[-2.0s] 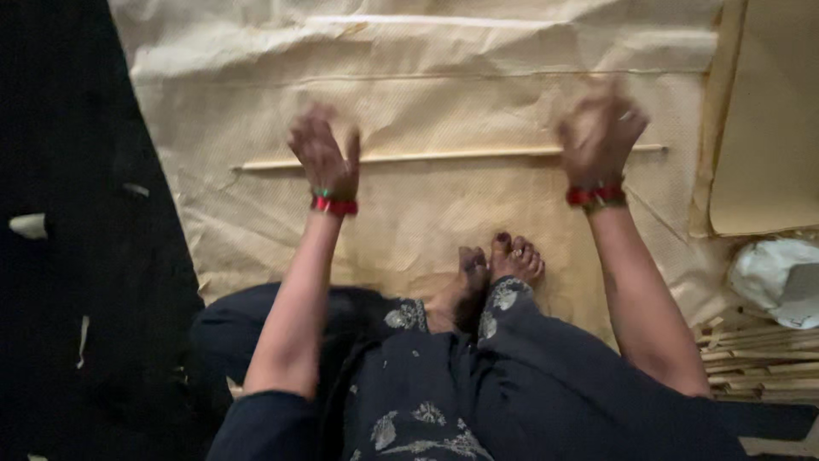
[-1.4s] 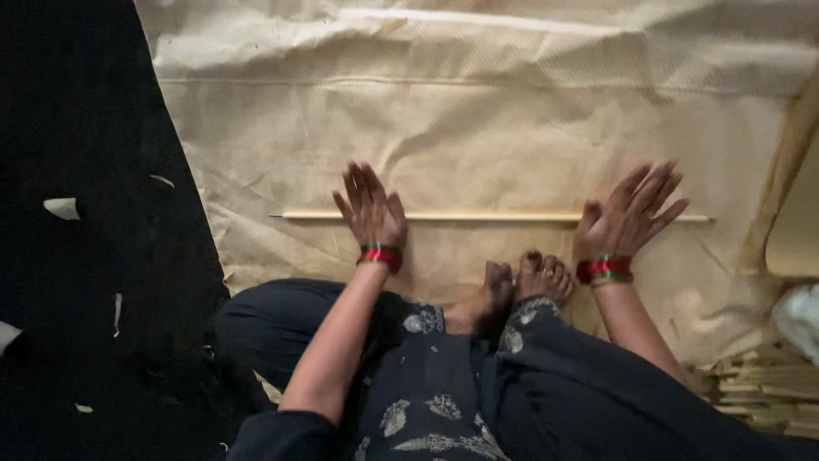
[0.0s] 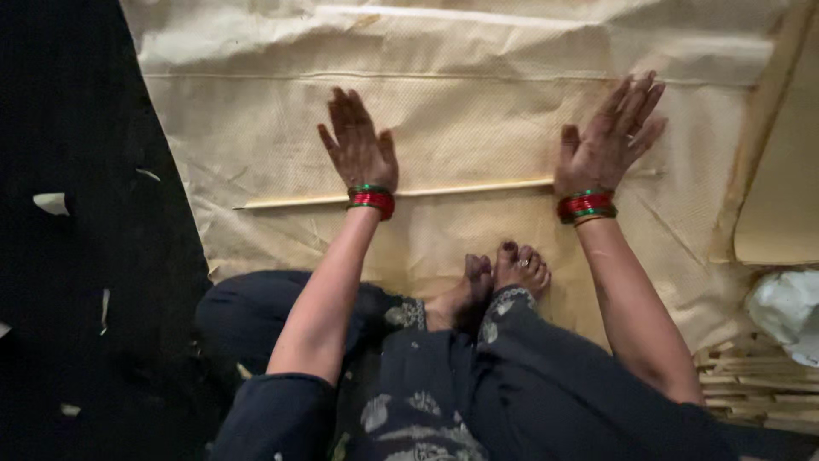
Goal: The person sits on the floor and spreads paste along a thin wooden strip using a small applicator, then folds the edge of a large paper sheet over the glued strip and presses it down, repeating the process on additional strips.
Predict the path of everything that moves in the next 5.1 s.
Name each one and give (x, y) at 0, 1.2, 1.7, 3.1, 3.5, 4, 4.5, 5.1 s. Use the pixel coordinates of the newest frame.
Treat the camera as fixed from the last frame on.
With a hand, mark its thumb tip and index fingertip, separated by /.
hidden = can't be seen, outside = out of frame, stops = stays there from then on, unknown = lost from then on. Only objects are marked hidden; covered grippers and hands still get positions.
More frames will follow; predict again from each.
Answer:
thin rolled paper tube: (448, 191) (451, 164) (452, 233) (451, 171) (447, 145) (451, 202) (455, 164) (476, 171)
left hand: (386, 125)/(347, 92) (380, 117)/(355, 98) (341, 208)/(308, 187) (311, 104)/(266, 75) (384, 151)/(357, 140) (362, 168)/(323, 143) (373, 171)/(348, 163) (351, 189)/(312, 169)
right hand: (568, 117)/(635, 76) (588, 131)/(655, 82) (587, 219)/(639, 188) (608, 109)/(672, 57) (573, 169)/(622, 125) (546, 174)/(593, 135) (544, 186)/(581, 134) (512, 161)/(542, 108)

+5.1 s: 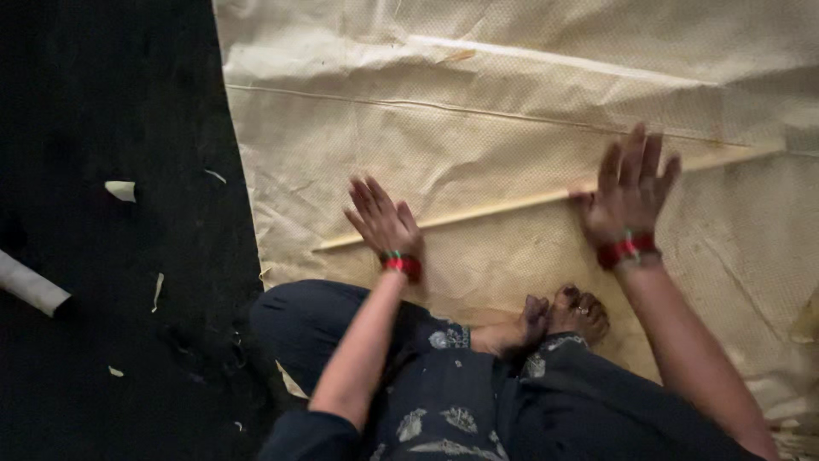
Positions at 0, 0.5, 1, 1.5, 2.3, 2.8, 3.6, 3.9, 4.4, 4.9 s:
thin rolled paper tube: (537, 200) (529, 136) (688, 193) (682, 271) (482, 147) hidden hidden outside hidden hidden
thin metal rod: hidden hidden hidden hidden outside outside (644, 165) (644, 165) (591, 119) (805, 346)
left hand: (402, 201)/(366, 178) (447, 162)/(422, 137) (566, 225)/(550, 219) (561, 164)/(571, 152) (391, 185)/(413, 173) (390, 142)/(429, 124) (744, 259)/outside (631, 218)/(710, 200) (607, 160)/(623, 138) (684, 204)/(691, 195)
right hand: (578, 195)/(621, 144) (713, 65)/(800, 55) outside unknown

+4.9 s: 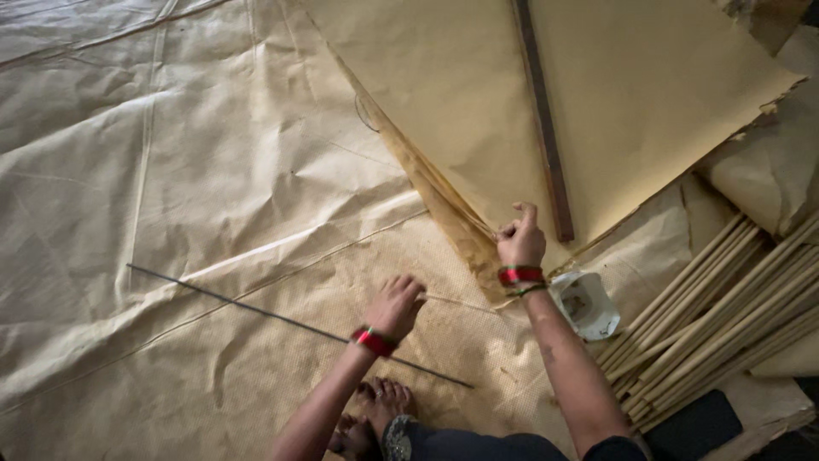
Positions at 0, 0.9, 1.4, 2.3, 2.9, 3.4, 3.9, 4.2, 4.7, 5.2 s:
thin metal rod: (297, 324) (297, 324) (297, 324) (351, 367) (382, 393) (313, 178) outside outside (161, 341) (184, 223)
large tan paper sheet: (525, 96) (511, 44) (372, 134) (147, 304) (107, 330) outside outside outside (87, 327) (66, 217)
dark wooden bar: (543, 109) (541, 36) (545, 26) (529, 197) stops
left hand: (423, 300)/(422, 293) (485, 141)/(484, 150) (186, 210)/(194, 200) (36, 440)/(15, 460) (315, 411)/(307, 389) outside outside outside (99, 326)/(103, 326) (117, 174)/(73, 140)
right hand: (495, 232)/(516, 207) (566, 154)/(597, 131) (554, 155)/(581, 144) (413, 323)/(418, 316) (479, 299)/(485, 298) (473, 156)/(472, 152) (340, 294)/(329, 294) (347, 293)/(327, 286) (431, 243)/(428, 238) (349, 347)/(336, 309)

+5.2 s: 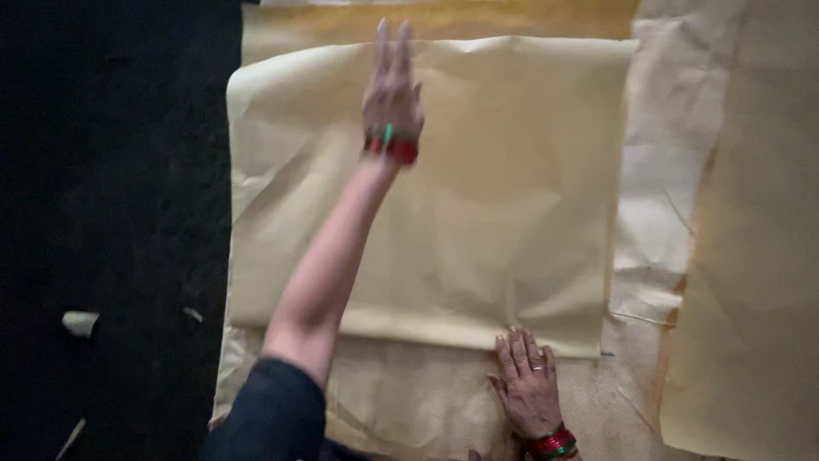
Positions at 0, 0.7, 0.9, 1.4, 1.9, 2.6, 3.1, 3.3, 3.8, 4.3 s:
large tan paper sheet: (429, 192) (429, 198) (425, 210) (438, 228) (465, 240) (438, 259) (436, 257) (440, 253) (455, 230) (463, 240)
left hand: (416, 88)/(407, 34) (389, 327)/(395, 308) (410, 325)/(413, 310) (324, 326)/(307, 314) (395, 325)/(390, 322) (362, 342)/(350, 333) (413, 345)/(403, 341) (366, 343)/(345, 335) (347, 328)/(344, 327) (358, 330)/(349, 320)
right hand: (491, 372)/(504, 333) (479, 345)/(473, 321) (436, 337)/(425, 319) (578, 358)/(598, 354) (426, 352)/(437, 345) (500, 380)/(522, 375) (435, 371)/(440, 369) (517, 362)/(531, 361) (574, 364)/(586, 363) (559, 372)/(591, 350)

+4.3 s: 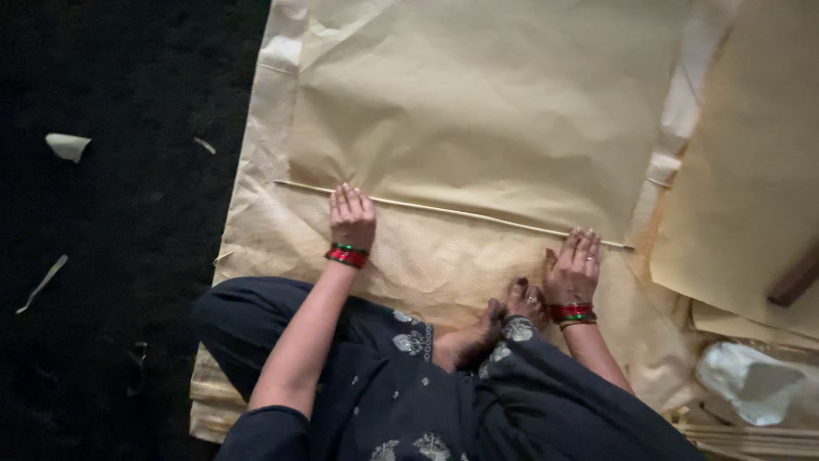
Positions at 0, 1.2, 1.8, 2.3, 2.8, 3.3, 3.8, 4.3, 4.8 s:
large tan paper sheet: (480, 109) (485, 94) (464, 125) (477, 124) (479, 122) (445, 146) (447, 132) (470, 143) (458, 189)
left hand: (363, 197)/(355, 187) (430, 186)/(429, 172) (437, 238)/(433, 229) (445, 220)/(446, 212) (457, 209)/(450, 199) (436, 240)/(425, 232) (442, 211)/(442, 203) (457, 205)/(446, 197) (447, 241)/(443, 231)
right hand: (549, 245)/(581, 225) (546, 176)/(601, 161) (474, 201)/(512, 166) (481, 206)/(526, 177) (491, 150)/(535, 116) (474, 211)/(505, 177) (479, 188)/(521, 153) (487, 149)/(518, 111) (478, 229)/(513, 195)

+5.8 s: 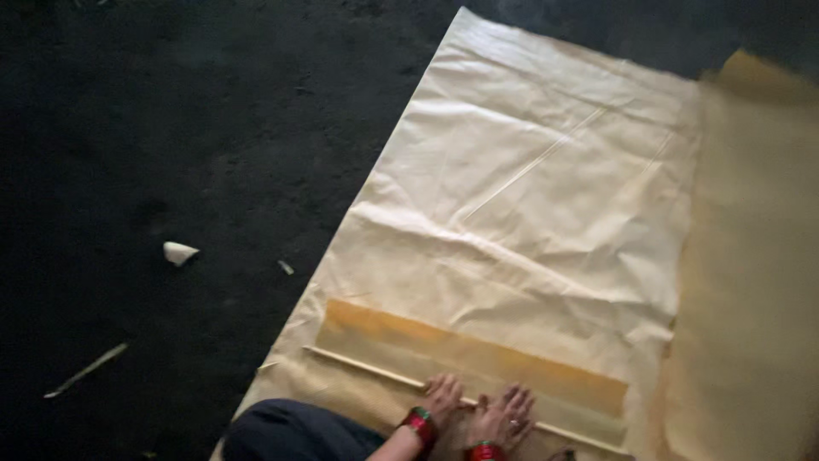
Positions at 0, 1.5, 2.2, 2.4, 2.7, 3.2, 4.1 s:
large tan paper sheet: (471, 374) (482, 305) (494, 314) (485, 403) (484, 372) (494, 320) (501, 272)
left hand: (465, 395)/(466, 381) (448, 274)/(439, 243) (457, 306)/(454, 297) (450, 390)/(445, 372) (418, 309)/(405, 277) (439, 261)/(425, 229) (444, 257)/(442, 249)
right hand: (478, 390)/(515, 375) (476, 264)/(508, 245) (477, 272)/(512, 253) (469, 361)/(500, 338) (454, 338)/(483, 315) (451, 291)/(479, 267) (455, 222)/(489, 200)

